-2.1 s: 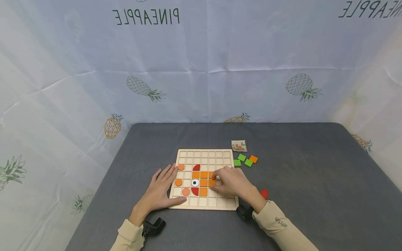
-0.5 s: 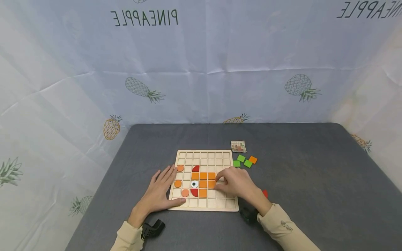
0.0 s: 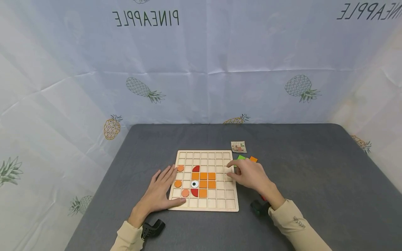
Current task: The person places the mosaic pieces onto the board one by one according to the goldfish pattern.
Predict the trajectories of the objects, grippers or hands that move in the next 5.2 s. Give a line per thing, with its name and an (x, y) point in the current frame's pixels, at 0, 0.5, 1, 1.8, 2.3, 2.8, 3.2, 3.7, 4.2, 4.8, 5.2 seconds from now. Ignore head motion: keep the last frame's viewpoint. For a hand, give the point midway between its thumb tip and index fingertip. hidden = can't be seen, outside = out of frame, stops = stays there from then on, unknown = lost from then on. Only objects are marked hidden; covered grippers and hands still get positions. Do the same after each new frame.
orange square tile: (254, 159) (254, 159) (254, 160) (256, 161) (255, 162) (247, 161) (234, 166) (220, 177) (210, 191) stops
right hand: (228, 173) (245, 161) (254, 160) (258, 165) (257, 165) (248, 164) (236, 170) (220, 182) (210, 194) stops

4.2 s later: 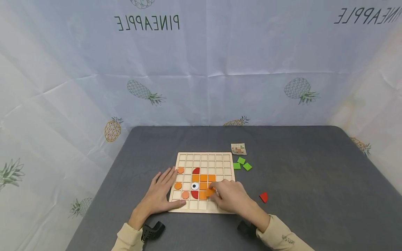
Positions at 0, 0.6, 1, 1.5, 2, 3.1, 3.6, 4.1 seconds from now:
right hand: (210, 196) (210, 196) (211, 196) (211, 197) (211, 200) (214, 200) (225, 196) (246, 192)

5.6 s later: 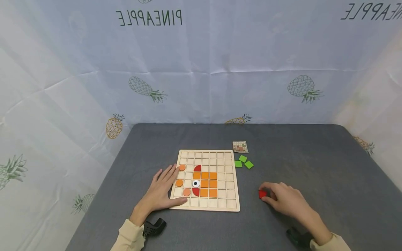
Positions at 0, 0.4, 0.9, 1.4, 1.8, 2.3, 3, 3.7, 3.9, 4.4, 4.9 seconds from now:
red quarter-circle tile: (263, 194) (261, 193) (253, 188) (236, 184) (225, 189) (223, 192) stops
right hand: (261, 199) (260, 198) (252, 192) (235, 188) (224, 193) (220, 197) (219, 197) (221, 195) (221, 195) (221, 193) (231, 176)

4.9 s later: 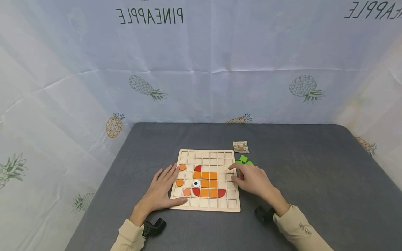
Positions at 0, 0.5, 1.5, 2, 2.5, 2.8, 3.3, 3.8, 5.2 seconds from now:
green square tile: (238, 162) (239, 165) (239, 165) (240, 166) (237, 165) (235, 165) (228, 166) (222, 168) (221, 168)
right hand: (231, 176) (238, 168) (239, 168) (241, 167) (237, 168) (234, 168) (227, 169) (221, 170) (220, 172)

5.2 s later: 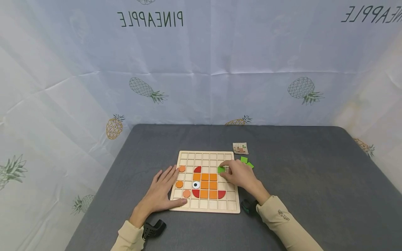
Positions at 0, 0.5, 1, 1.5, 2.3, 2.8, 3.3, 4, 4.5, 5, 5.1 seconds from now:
green square tile: (244, 160) (244, 160) (244, 160) (244, 160) (241, 159) (233, 158) (223, 161) stops
right hand: (220, 173) (225, 168) (237, 164) (243, 162) (241, 160) (232, 160) (222, 162) stops

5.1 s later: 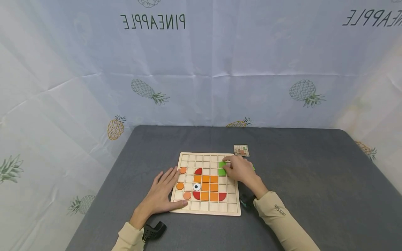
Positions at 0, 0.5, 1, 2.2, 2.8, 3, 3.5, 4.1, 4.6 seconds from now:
right hand: (223, 165) (222, 166) (223, 166) (248, 168) (250, 171) (250, 172) (251, 172) (250, 172) (245, 171)

